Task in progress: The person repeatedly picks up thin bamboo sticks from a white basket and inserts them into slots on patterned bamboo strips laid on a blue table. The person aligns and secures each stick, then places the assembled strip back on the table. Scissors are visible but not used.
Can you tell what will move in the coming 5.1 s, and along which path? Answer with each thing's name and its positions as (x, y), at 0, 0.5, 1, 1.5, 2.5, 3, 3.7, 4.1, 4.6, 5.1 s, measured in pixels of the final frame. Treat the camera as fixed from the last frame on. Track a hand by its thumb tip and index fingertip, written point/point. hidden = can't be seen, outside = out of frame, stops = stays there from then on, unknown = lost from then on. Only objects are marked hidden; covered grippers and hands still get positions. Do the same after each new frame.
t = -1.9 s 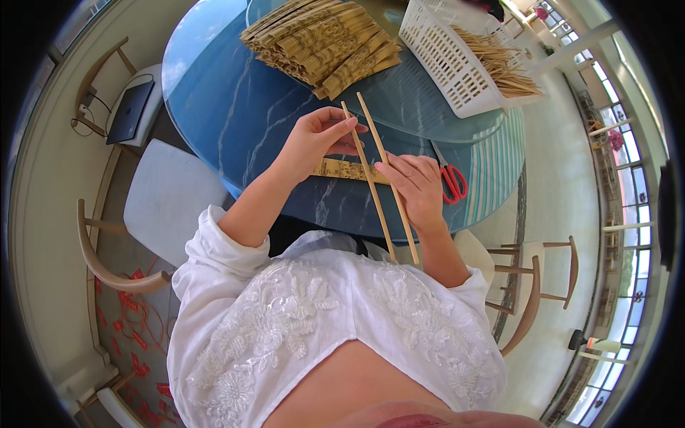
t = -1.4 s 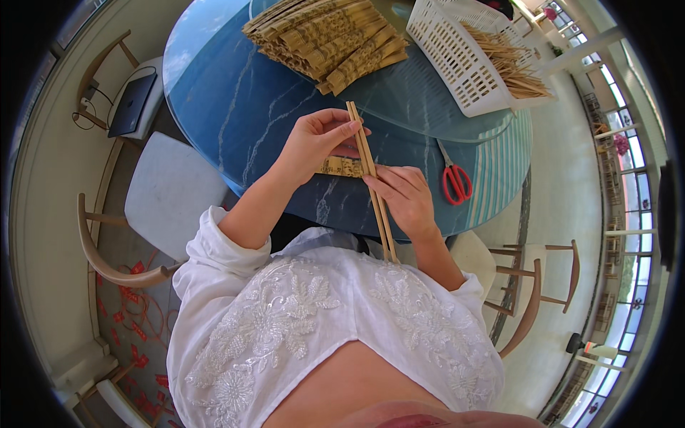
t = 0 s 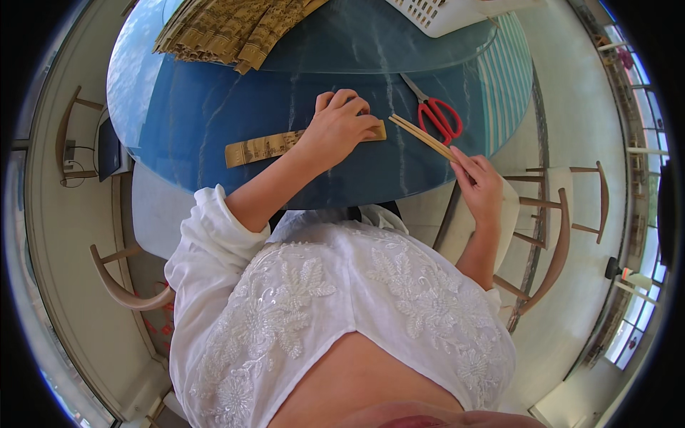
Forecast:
pair of bamboo chopsticks: (441, 149) (440, 153) (441, 154) (442, 150) (361, 140) (331, 159) (330, 184) (335, 191) hidden hidden
patterned tan chopstick sleeve: (294, 142) (296, 142) (297, 140) (294, 141) (250, 119) (200, 108) (235, 117) (252, 124) (269, 129) (269, 122)
left hand: (371, 135)/(376, 125) (371, 136)/(374, 128) (375, 137)/(376, 130) (372, 140)/(371, 133) (291, 135)/(301, 138) (251, 138)/(261, 131) (286, 163)/(293, 166) (299, 175)/(308, 175) (309, 177)/(317, 178) (312, 173)/(317, 172)
right hand: (453, 164)/(453, 145) (448, 163)/(446, 147) (452, 163)/(445, 146) (450, 159)/(442, 141) (365, 153)/(360, 124) (359, 183)/(345, 150) (340, 199)/(322, 163) (337, 199)/(323, 162) (336, 195)/(322, 162) (336, 192)/(322, 161)

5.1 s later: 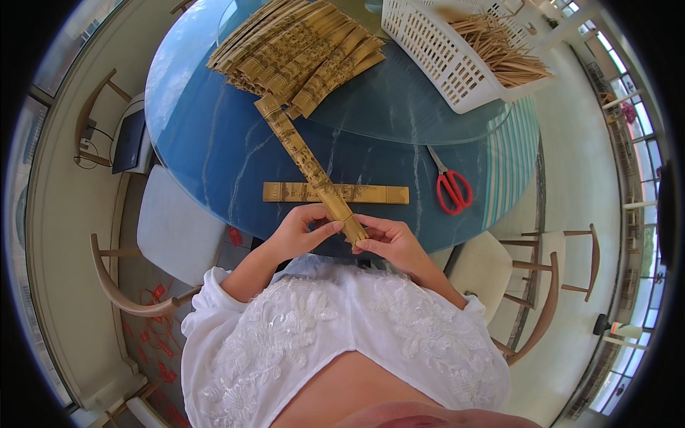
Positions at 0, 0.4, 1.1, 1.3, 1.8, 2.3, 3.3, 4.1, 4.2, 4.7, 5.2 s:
patterned tan chopstick sleeve: (312, 171) (317, 166) (362, 198) (367, 160) (305, 58) (300, 61) stops
red-handled scissors: (449, 183) (449, 183) (449, 183) (449, 183) (449, 183) (449, 183) (444, 181) (499, 169) stops
left hand: (340, 224)/(343, 224) (338, 213)/(339, 196) (288, 184)/(291, 188) (281, 169)/(285, 171) (276, 88)/(279, 89) (277, 89)/(270, 96) (325, 213)/(329, 188) (328, 205)/(332, 187) (327, 206)/(330, 188) (329, 204)/(329, 190) (332, 208)/(333, 192)
right hand: (359, 244)/(349, 215) (379, 236)/(370, 213) (441, 208)/(433, 194) (458, 185)/(452, 170) (409, 199)/(406, 187) unknown

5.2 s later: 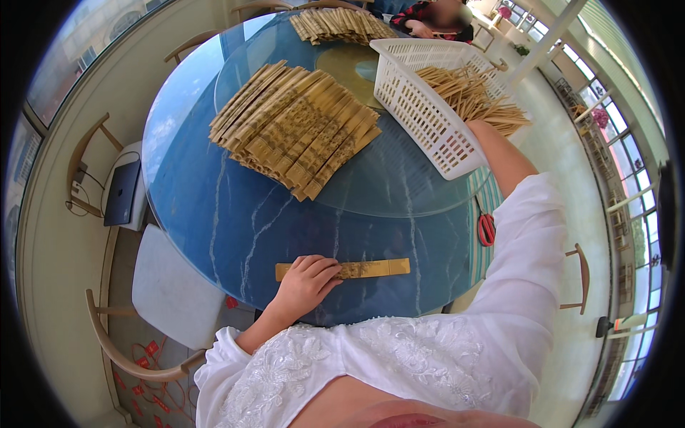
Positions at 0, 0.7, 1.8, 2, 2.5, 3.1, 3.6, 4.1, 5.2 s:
pair of bamboo chopsticks: hidden hidden hidden hidden hidden hidden hidden (490, 106) (390, 243)
left hand: (339, 281)/(339, 268) (336, 281)/(337, 268) (336, 281)/(336, 267) (336, 281)/(337, 266) (337, 280)/(337, 267) (336, 279)/(335, 267) (335, 276)/(334, 266) (336, 273)/(335, 263) (308, 257)/(316, 249)
right hand: (440, 132)/(442, 136) (445, 137)/(449, 140) (452, 137)/(457, 140) (454, 136)/(459, 139) (454, 133)/(459, 137) (463, 125)/(470, 125) (482, 113)/(483, 116) (518, 107)/(518, 111) (429, 236)/(429, 221)

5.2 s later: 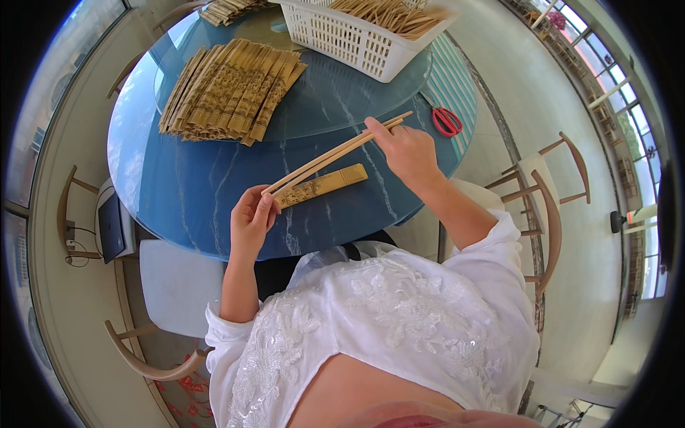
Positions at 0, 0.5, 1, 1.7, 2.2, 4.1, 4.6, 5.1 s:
patterned tan chopstick sleeve: (309, 189) (309, 189) (309, 189) (294, 198) (294, 198) (234, 175) (228, 175) (227, 177)
pair of bamboo chopsticks: (337, 153) (340, 162) (391, 152) (419, 177) (420, 176) (323, 195) (321, 218) (319, 230)
left hand: (266, 192)/(273, 184) (279, 204)/(289, 216) (344, 214)/(356, 213) (355, 180)/(354, 171) (357, 179)/(356, 173) (256, 183)/(262, 184) (266, 200)/(273, 197) (262, 205)/(272, 207)
right hand: (375, 136)/(367, 120) (362, 151)/(349, 123) (393, 152)/(377, 124) (409, 181)/(403, 169) (409, 182)/(403, 171) (345, 207)/(330, 185) (332, 230)/(315, 211) (337, 247)/(324, 248)

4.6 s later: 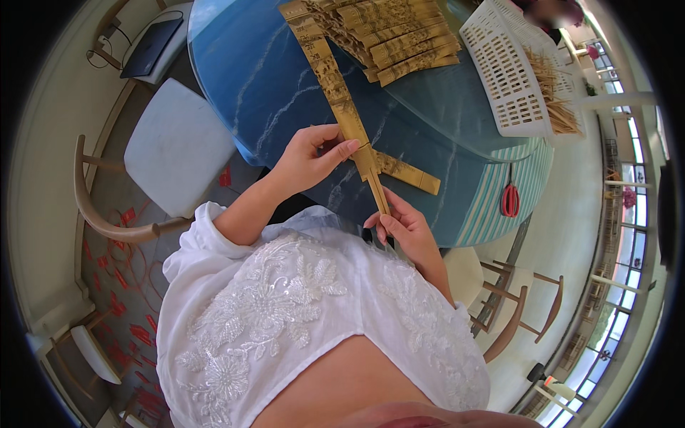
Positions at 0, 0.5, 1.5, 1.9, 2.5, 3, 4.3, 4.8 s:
patterned tan chopstick sleeve: (334, 88) (333, 89) (367, 128) (363, 124) (346, 150) (385, 110) (379, 14) (381, 18)
left hand: (355, 143)/(358, 144) (349, 144)/(350, 151) (370, 192)/(371, 196) (372, 191)/(373, 193) (320, 112)/(329, 111) (317, 80)/(323, 86) (339, 24)/(335, 34) (371, 65)/(358, 67)
right hand: (382, 214)/(376, 184) (374, 232)/(359, 222) (372, 225)/(368, 220) (377, 219)/(372, 218) (401, 215)/(396, 212) (446, 186)/(446, 178) (433, 184)/(429, 178) (452, 188)/(453, 178)

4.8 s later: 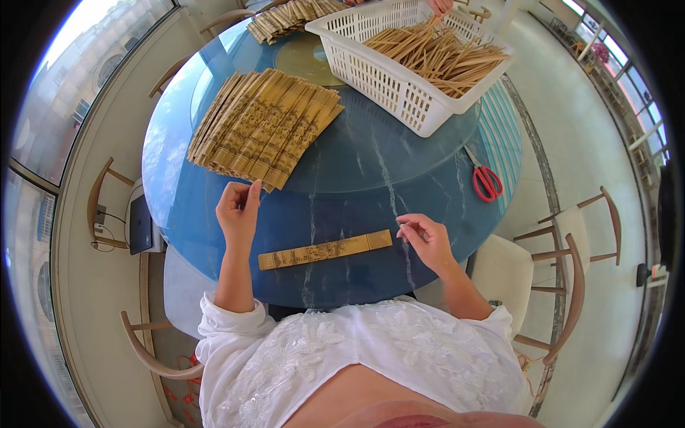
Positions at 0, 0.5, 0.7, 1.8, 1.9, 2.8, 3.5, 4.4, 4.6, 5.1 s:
bamboo chopstick: hidden hidden hidden hidden hidden (420, 195) (384, 196) (402, 237) (410, 266) (422, 270)
bamboo chopstick: hidden hidden hidden hidden hidden (391, 191) (478, 220) (404, 242) (410, 270) (422, 273)
left hand: (263, 186)/(258, 193) (341, 262)/(339, 241) (342, 263)/(341, 243) (345, 263)/(343, 244) (345, 262)/(343, 244) (327, 241)/(323, 218) (332, 263)/(344, 262) (335, 281)/(341, 285) (343, 288)/(347, 291) (364, 278)/(365, 274)
right hand: (404, 227)/(399, 218) (434, 75)/(428, 62) (442, 87)/(434, 78) (412, 84)/(415, 84) (413, 87)/(415, 89) (430, 192)/(410, 178) (463, 215)/(447, 200) (398, 266)/(402, 261) (404, 280)/(400, 266) (422, 277)/(413, 265)

